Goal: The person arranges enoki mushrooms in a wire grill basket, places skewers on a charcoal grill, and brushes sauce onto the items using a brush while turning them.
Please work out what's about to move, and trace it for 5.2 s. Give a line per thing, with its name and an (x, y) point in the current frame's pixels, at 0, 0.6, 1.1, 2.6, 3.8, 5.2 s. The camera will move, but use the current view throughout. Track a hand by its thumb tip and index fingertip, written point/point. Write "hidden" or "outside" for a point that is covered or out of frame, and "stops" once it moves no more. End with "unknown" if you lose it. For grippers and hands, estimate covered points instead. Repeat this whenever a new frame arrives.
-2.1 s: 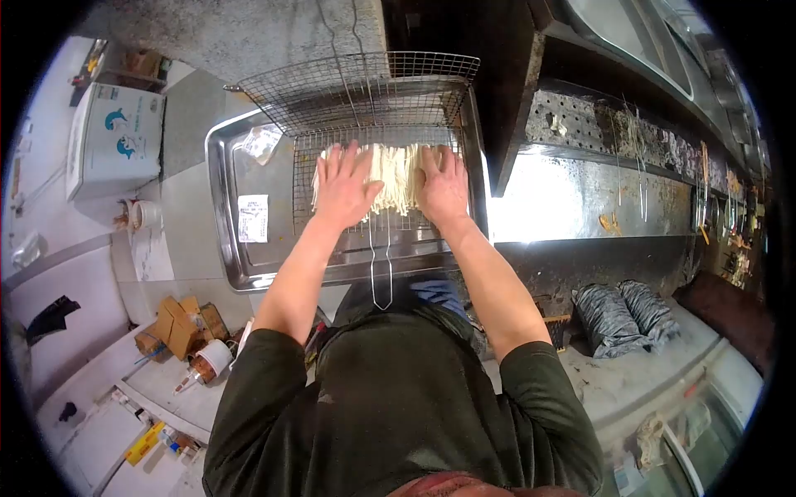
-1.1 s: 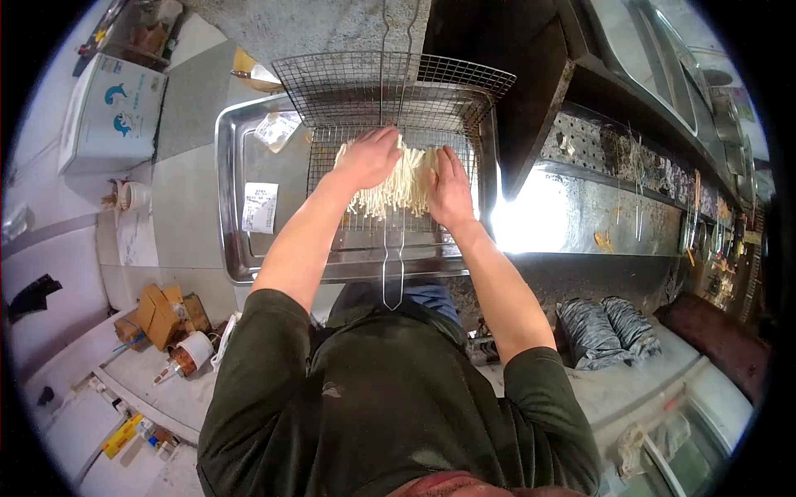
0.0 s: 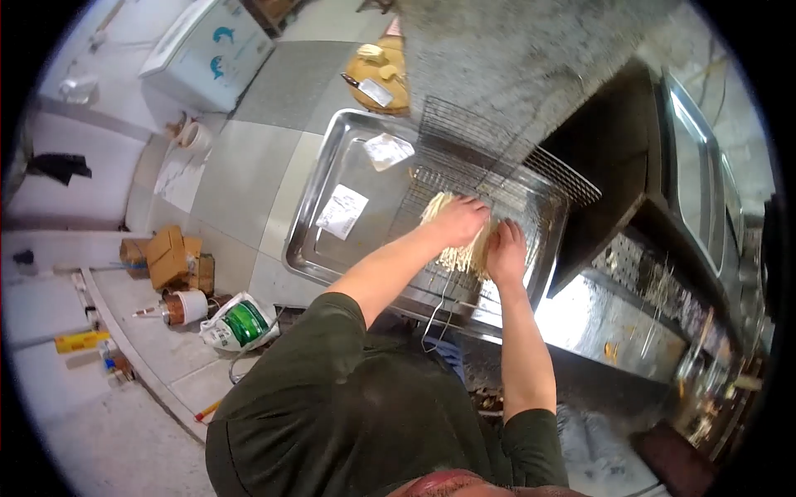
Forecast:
bunch of enoki mushrooms: (458, 236) (476, 244) stops
orange-handled basting brush: hidden (561, 287) hidden hidden (700, 380) (725, 363)
left hand: (481, 220)/(484, 210) (395, 263)/(400, 250) (467, 338)/(476, 326) (675, 416)/(675, 411) (625, 420)/(622, 421) (713, 369)/(711, 372)
right hand: (496, 235)/(501, 222) (521, 320)/(540, 311) (541, 428)/(548, 428) (679, 401)/(688, 393) (700, 389)/(700, 384) (722, 372)/(723, 368)

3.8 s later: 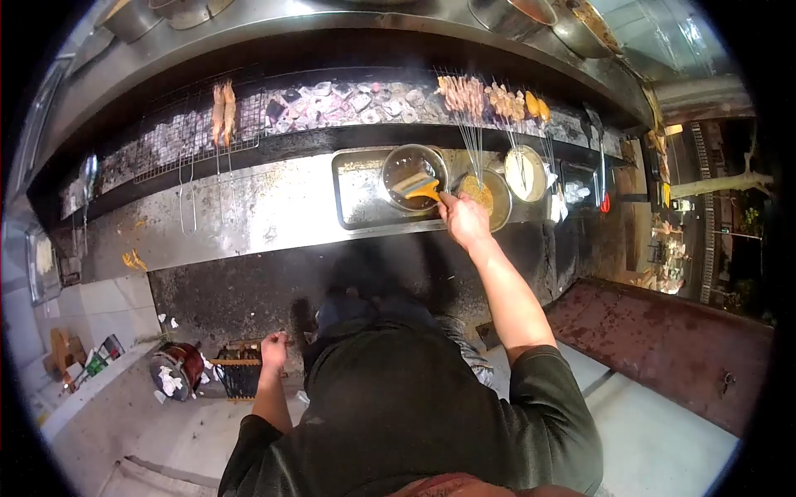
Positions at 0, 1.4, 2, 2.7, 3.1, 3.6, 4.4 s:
orange-handled basting brush: (423, 189) (499, 112) (495, 107) (539, 78) (483, 92) (480, 103) (486, 112)
bunch of pink meat strip skewers: (461, 96) (469, 92) (460, 89) (462, 93) (451, 89) stops
left hand: (285, 333)/(287, 335) (483, 147)/(485, 156) (470, 154)/(472, 161) (465, 157)/(450, 156) (466, 151)/(472, 152) (460, 153)/(467, 157) (463, 152)/(446, 152)
right hand: (443, 206)/(443, 196) (512, 134)/(511, 126) (505, 128)/(508, 122) (555, 100)/(553, 97) (497, 103)/(499, 102) (497, 129)/(499, 121) (504, 121)/(506, 121)

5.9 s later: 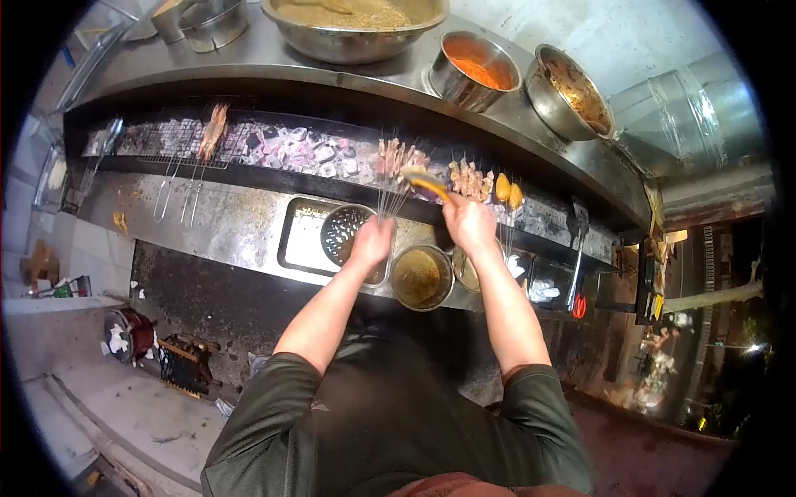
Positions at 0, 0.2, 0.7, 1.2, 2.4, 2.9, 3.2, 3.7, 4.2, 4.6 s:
orange-handled basting brush: (428, 183) (455, 160) (439, 178) (427, 155) (447, 178) (439, 171) (420, 150) (406, 180) (407, 145) (433, 181)
right hand: (451, 201)/(454, 194) (478, 187)/(479, 180) (459, 197)/(461, 191) (448, 169)/(452, 169) (464, 195)/(466, 190) (459, 181)/(460, 179) (432, 168)/(438, 168) (426, 202)/(428, 194) (420, 169)/(424, 167) (455, 200)/(456, 193)

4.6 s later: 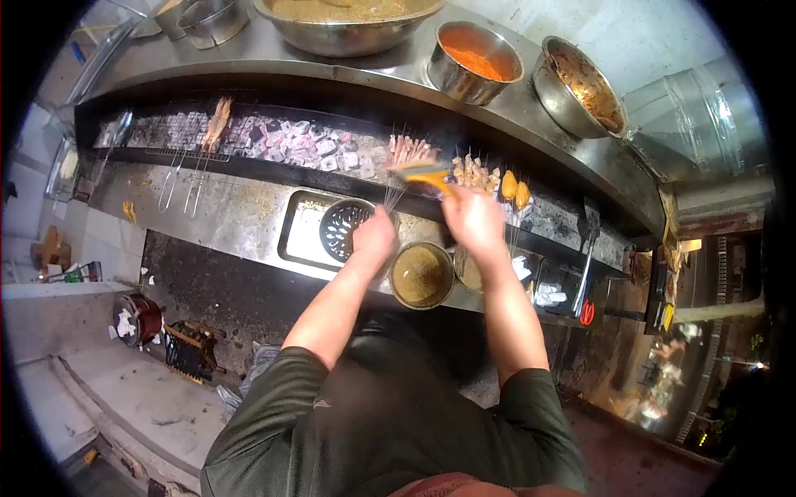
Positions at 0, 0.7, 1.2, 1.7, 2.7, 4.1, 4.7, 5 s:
orange-handled basting brush: (429, 176) (428, 167) (456, 181) (434, 179) (409, 144) (511, 188) (548, 176) (508, 193)
left hand: (387, 221)/(378, 216) (391, 209)/(398, 220) (395, 218)/(395, 228) (393, 217)/(399, 226) (393, 220)/(399, 226) (474, 238)/(455, 235) (466, 241)/(456, 236) (471, 243)/(477, 243)
right hand: (451, 197)/(453, 189) (439, 190)/(444, 182) (471, 207)/(476, 198) (446, 202)/(451, 192) (416, 167)/(423, 165) (515, 209)/(517, 210) (561, 203)/(561, 197) (517, 215)/(520, 209)

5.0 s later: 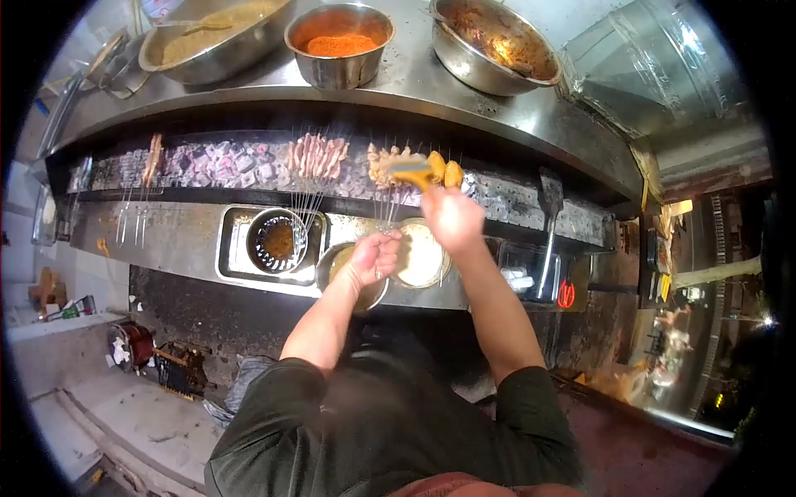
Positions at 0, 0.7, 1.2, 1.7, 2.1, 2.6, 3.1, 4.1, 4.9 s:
orange-handled basting brush: (414, 176) (353, 173) (262, 243) (262, 241) (282, 233) (478, 187) (478, 194) (516, 182) (468, 176)
yellow chicken wing skewers: (444, 170) (444, 170) (444, 170) (444, 170) (444, 170) (441, 168) (440, 169) (461, 174) (453, 175)
left hand: (388, 238)/(396, 237) (379, 229)/(389, 232) (382, 286)/(389, 270) (366, 315)/(379, 305) (398, 298)/(403, 288) (439, 244)/(445, 247) (434, 246)/(437, 250) (456, 249)/(462, 246) (447, 242)/(455, 245)
right hand: (428, 201)/(434, 193) (382, 200)/(385, 188) (275, 244)/(281, 242) (278, 240)/(283, 239) (313, 254)/(312, 241) (489, 204)/(491, 197) (487, 217)/(489, 208) (532, 205)/(532, 198) (482, 189)/(486, 194)

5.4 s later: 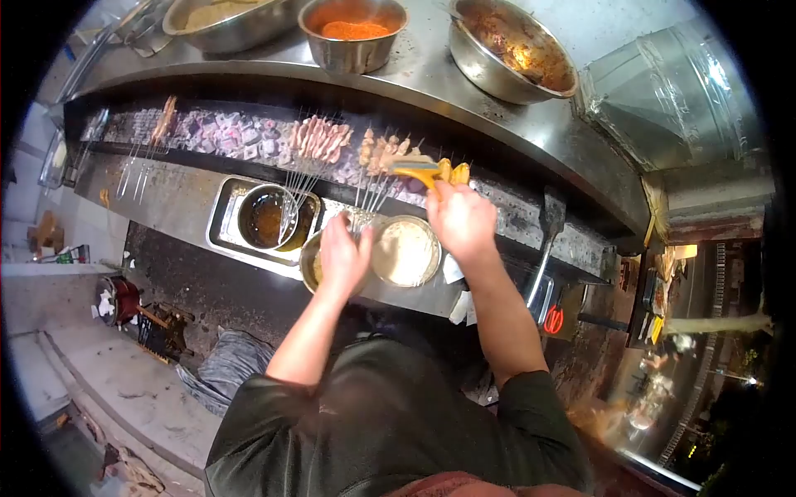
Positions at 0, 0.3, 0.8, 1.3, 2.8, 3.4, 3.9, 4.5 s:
orange-handled basting brush: (420, 173) (396, 161) (399, 174) (428, 160) (306, 136) (313, 163) (324, 158) (252, 174)
left hand: (370, 229)/(348, 213) (372, 221)/(376, 229) (374, 223)/(380, 236) (328, 214)/(290, 187) (292, 195)/(307, 200) (298, 197)/(300, 207) (295, 196)/(305, 206) (292, 210)/(296, 216)
right hand: (436, 194)/(441, 189) (408, 175)/(417, 177) (419, 192)/(428, 195) (445, 189)/(451, 176) (315, 153)/(325, 149) (324, 187)/(334, 182) (334, 178)/(344, 177) (274, 204)/(280, 190)

